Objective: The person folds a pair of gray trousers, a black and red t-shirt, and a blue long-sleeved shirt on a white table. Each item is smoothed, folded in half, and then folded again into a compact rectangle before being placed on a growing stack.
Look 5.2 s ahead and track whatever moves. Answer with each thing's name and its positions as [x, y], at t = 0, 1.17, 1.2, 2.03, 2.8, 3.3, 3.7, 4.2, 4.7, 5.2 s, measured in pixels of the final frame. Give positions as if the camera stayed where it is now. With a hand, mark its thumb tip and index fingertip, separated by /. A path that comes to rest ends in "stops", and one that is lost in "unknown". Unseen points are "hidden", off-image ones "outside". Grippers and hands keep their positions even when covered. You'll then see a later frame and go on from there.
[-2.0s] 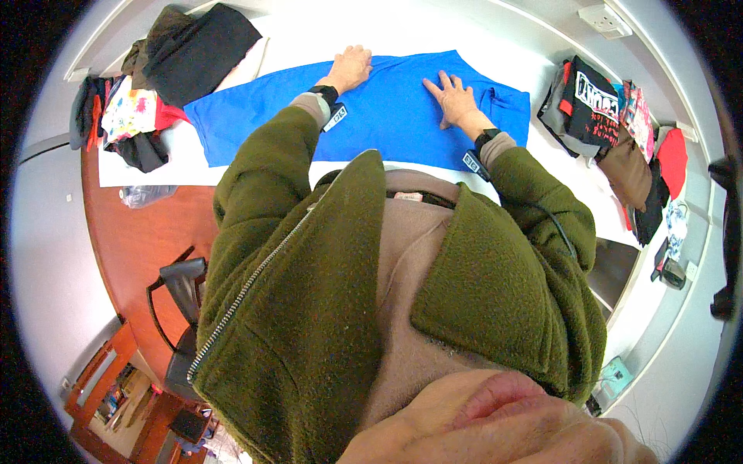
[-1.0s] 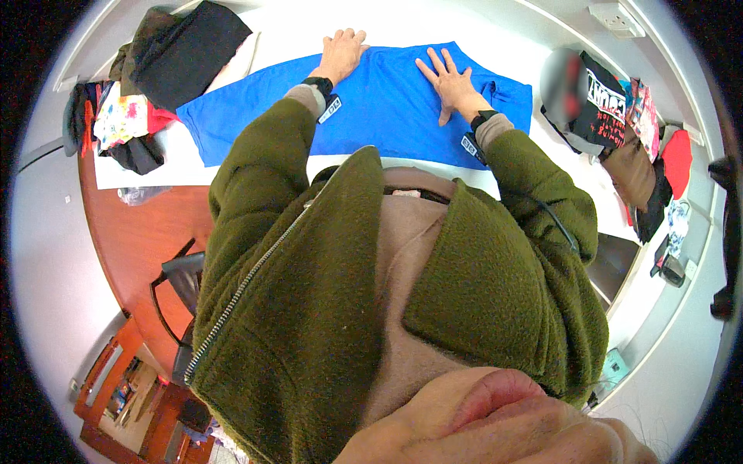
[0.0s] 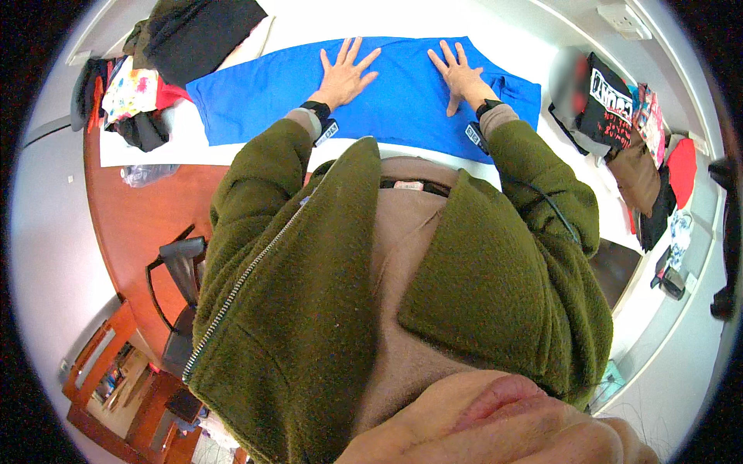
blue trousers: [385, 92] [383, 88] [383, 88] [377, 87] [349, 86] [350, 85] [376, 97] [413, 113] stops
left hand: [380, 81]/[383, 53] [387, 132]/[411, 112] [389, 132]/[413, 112] unknown
right hand: [454, 113]/[428, 51] [490, 108]/[501, 89] [498, 109]/[513, 93] [519, 124]/[528, 116] [417, 97]/[430, 70] [426, 133]/[415, 87] [461, 149]/[448, 105] [489, 174]/[488, 135] [443, 95]/[444, 72] [462, 89]/[464, 76]

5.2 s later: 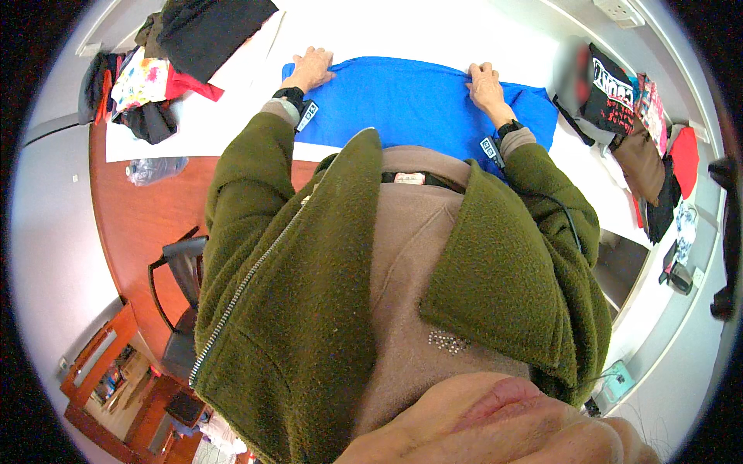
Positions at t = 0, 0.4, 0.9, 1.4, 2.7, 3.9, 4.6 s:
blue trousers: [418, 107] [414, 91] [415, 93] [414, 92] [412, 87] [414, 88] [421, 89]
left hand: [332, 77]/[327, 65] [326, 50]/[327, 34] [315, 69]/[323, 59] [310, 52]/[314, 39] [296, 31]/[296, 25] [394, 65]/[395, 38] [412, 87]/[421, 48]
right hand: [468, 84]/[469, 71] [474, 73]/[477, 58] [448, 92]/[444, 73] [450, 90]/[445, 73] [451, 97]/[443, 58] [450, 93]/[443, 58] [473, 88]/[482, 75]

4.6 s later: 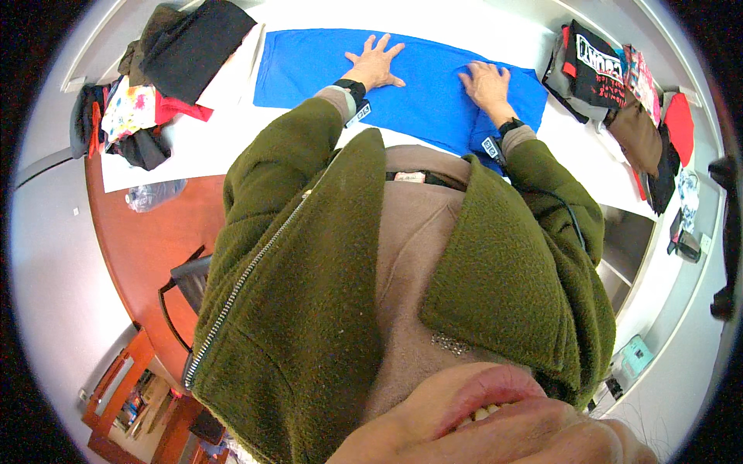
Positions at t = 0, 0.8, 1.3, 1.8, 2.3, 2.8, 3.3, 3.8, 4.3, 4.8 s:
blue trousers: [409, 86] [405, 85] [408, 87] [408, 87] [408, 82] [411, 85] [410, 85] [385, 73] stops
left hand: [400, 85]/[404, 45] [371, 109]/[375, 69] [362, 107]/[365, 85] [386, 118]/[390, 104] [461, 128]/[466, 108] [456, 131]/[476, 103] [435, 126]/[459, 81] [429, 112]/[447, 77] [417, 120]/[432, 89] [431, 119]/[439, 83]
right hand: [461, 78]/[468, 64] [443, 132]/[432, 88] [444, 135]/[440, 123] [495, 112]/[503, 98] [517, 122]/[536, 129] [513, 130]/[528, 123] [515, 120]/[535, 102] [447, 92]/[467, 65] [423, 107]/[446, 79] [432, 118]/[440, 76]

